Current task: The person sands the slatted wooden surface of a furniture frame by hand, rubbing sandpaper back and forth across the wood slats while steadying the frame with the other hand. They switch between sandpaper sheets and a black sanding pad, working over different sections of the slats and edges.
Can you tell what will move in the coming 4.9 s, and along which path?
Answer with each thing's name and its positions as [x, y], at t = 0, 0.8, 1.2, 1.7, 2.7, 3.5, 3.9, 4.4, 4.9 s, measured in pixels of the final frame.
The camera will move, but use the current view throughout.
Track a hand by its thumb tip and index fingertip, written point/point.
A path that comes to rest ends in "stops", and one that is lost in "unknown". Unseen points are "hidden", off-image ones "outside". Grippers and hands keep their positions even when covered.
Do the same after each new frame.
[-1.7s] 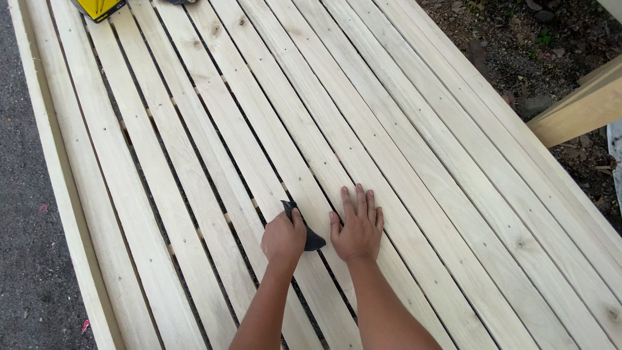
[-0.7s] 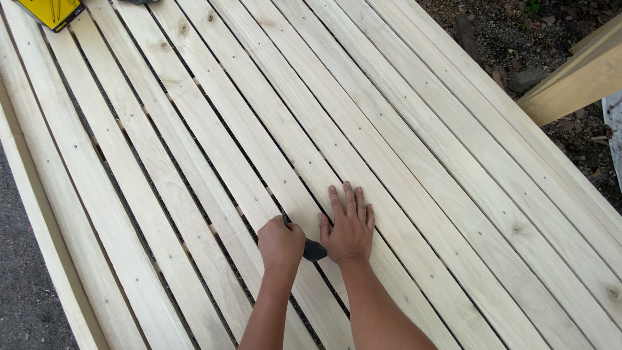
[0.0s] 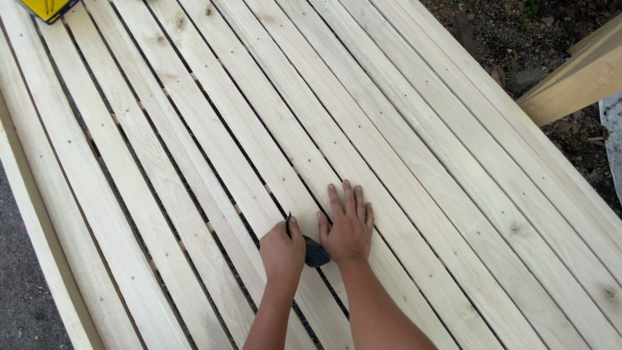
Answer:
sandpaper piece with black grit and tan backing: [310, 249] [311, 241] [305, 226] [316, 251] [315, 248] [293, 268] [354, 227] [295, 167] [178, 186]
left hand: [292, 219]/[294, 235] [291, 218]/[290, 221] [285, 209]/[285, 212] [294, 218]/[293, 220] [298, 221]/[298, 222] [276, 243]/[279, 247] [261, 239]/[248, 229] [207, 260]/[204, 250] [133, 241]/[132, 233]
right hand: [320, 213]/[332, 185] [323, 212]/[334, 185] [323, 213]/[335, 185] [325, 213]/[336, 187] [327, 213]/[338, 187] [320, 203]/[320, 191] [351, 235]/[358, 218] [296, 178]/[292, 154] [166, 207]/[156, 186]

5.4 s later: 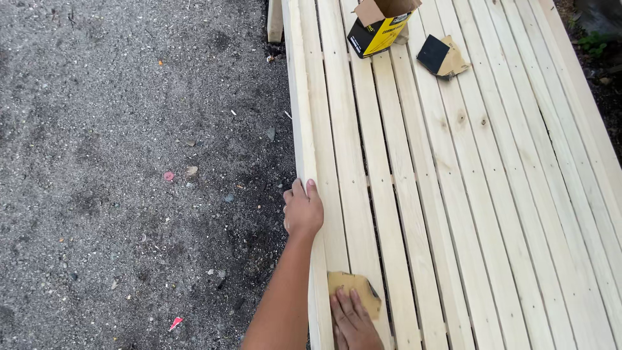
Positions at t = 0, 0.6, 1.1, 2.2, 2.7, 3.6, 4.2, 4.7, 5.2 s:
sandpaper piece with black grit and tan backing: [353, 294] [324, 123] [329, 236] [326, 110] [343, 250] [316, 185] [312, 156] [351, 145] [350, 164]
left hand: [309, 183]/[297, 182] [300, 224]/[290, 216] [295, 233]/[286, 223] [304, 184]/[295, 181] [289, 192]/[278, 197] [292, 198]/[288, 205] [290, 198]/[285, 204] [290, 200]/[286, 208] [291, 201]/[286, 210]
right hand: [335, 305]/[331, 280] [305, 138]/[303, 120] [313, 268]/[312, 243] [317, 138]/[305, 116] [322, 271]/[325, 239] [330, 244]/[330, 215] [314, 178]/[315, 159] [332, 157]/[330, 143] [333, 178]/[332, 157]

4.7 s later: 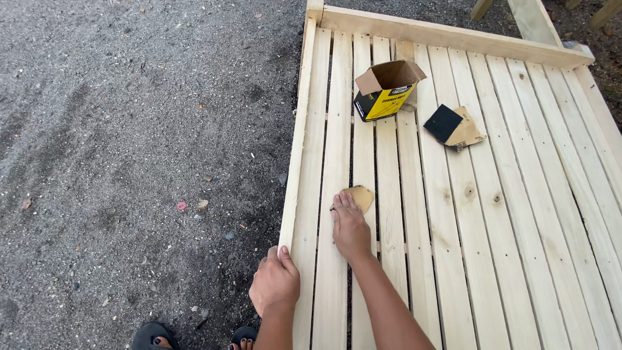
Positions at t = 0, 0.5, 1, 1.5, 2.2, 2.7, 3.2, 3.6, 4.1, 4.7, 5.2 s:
sandpaper piece with black grit and tan backing: [356, 200] [351, 220] [341, 199] [346, 143] [367, 200] [367, 281] [367, 176] [365, 334] [364, 200] [327, 239] [286, 246]
left hand: [281, 247]/[279, 255] [283, 249]/[280, 257] [283, 248]/[281, 259] [285, 248]/[280, 256] [281, 248]/[278, 259] [280, 243]/[276, 255] [280, 245]/[276, 256] [279, 237]/[275, 249] [279, 238]/[276, 250] [282, 233]/[279, 243] [233, 243]/[248, 239]
right hand: [335, 210]/[336, 195] [332, 232]/[335, 210] [326, 211]/[325, 193] [328, 151]/[327, 136] [350, 214]/[351, 196] [349, 303]/[349, 278] [348, 188]/[350, 170] [346, 348]/[344, 319] [343, 212]/[344, 197] [313, 267]/[311, 245] [273, 270]/[270, 247]

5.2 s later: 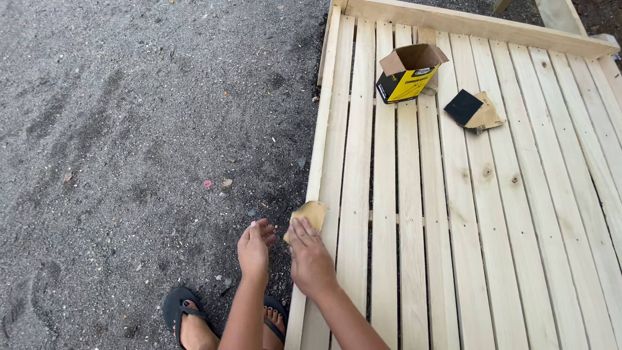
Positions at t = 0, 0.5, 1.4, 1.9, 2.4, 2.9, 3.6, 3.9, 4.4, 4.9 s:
sandpaper piece with black grit and tan backing: [306, 222] [314, 233] [326, 172] [323, 202] [327, 144] [328, 131] [309, 159] [311, 168] [318, 148] [324, 111]
left hand: [255, 218]/[269, 217] [274, 214]/[281, 211] [296, 225]/[297, 231] [294, 228]/[294, 236] [291, 232]/[290, 239] [291, 235]/[289, 241] stops
right hand: [293, 243]/[291, 222] [302, 249]/[298, 224] [312, 188]/[312, 174] [312, 207]/[309, 200] [310, 152]/[312, 137] [311, 146]/[314, 127] [307, 174]/[301, 169] [310, 176]/[304, 170] [311, 167]/[303, 159] [316, 140]/[312, 134]

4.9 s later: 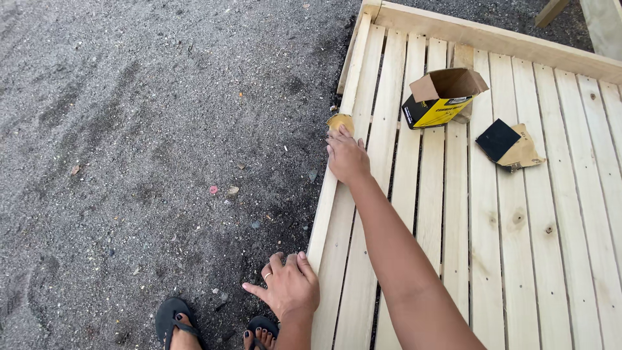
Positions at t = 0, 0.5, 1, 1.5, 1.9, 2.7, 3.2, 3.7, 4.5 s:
sandpaper piece with black grit and tan backing: [340, 125] [341, 156] [349, 146] [360, 187] [358, 174] [356, 207] [386, 136] [371, 233] [349, 309]
left hand: [299, 256]/[294, 260] [299, 256]/[295, 258] [300, 252]/[296, 255] [308, 253]/[303, 257] [304, 253]/[300, 257] [297, 256]/[292, 260] [296, 255]/[291, 261] [312, 251]/[302, 228] [342, 302]/[342, 285]
right hand: [329, 155]/[325, 148] [327, 184]/[321, 167] [336, 164]/[334, 146] [349, 211]/[346, 190] [347, 197]/[345, 176] [347, 230]/[344, 210] [363, 153]/[372, 136] [357, 254]/[360, 241] [407, 241]/[413, 230]

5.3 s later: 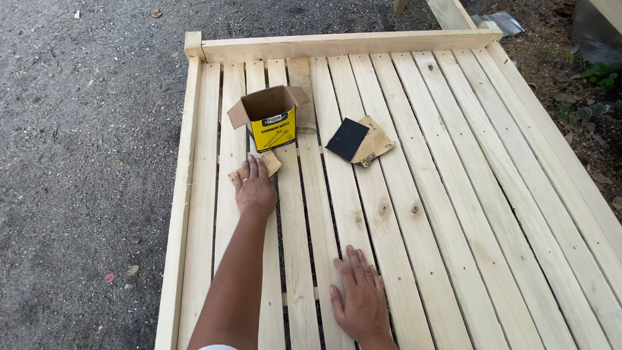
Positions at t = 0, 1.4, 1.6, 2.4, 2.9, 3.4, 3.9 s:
sandpaper piece with black grit and tan backing: [257, 168] [295, 242] [284, 170] [285, 193] [288, 185] outside [294, 192]
left hand: [273, 174]/[260, 154] [306, 255]/[302, 227] [297, 181]/[290, 159] [298, 209]/[295, 193] [298, 198]/[297, 181] outside/[316, 336] [306, 205]/[304, 187]
right hand: [334, 284]/[340, 257] [344, 271]/[352, 242] [344, 275]/[354, 243] [338, 273]/[349, 242] [340, 276]/[350, 244] [342, 270]/[350, 240] [349, 270]/[351, 239]

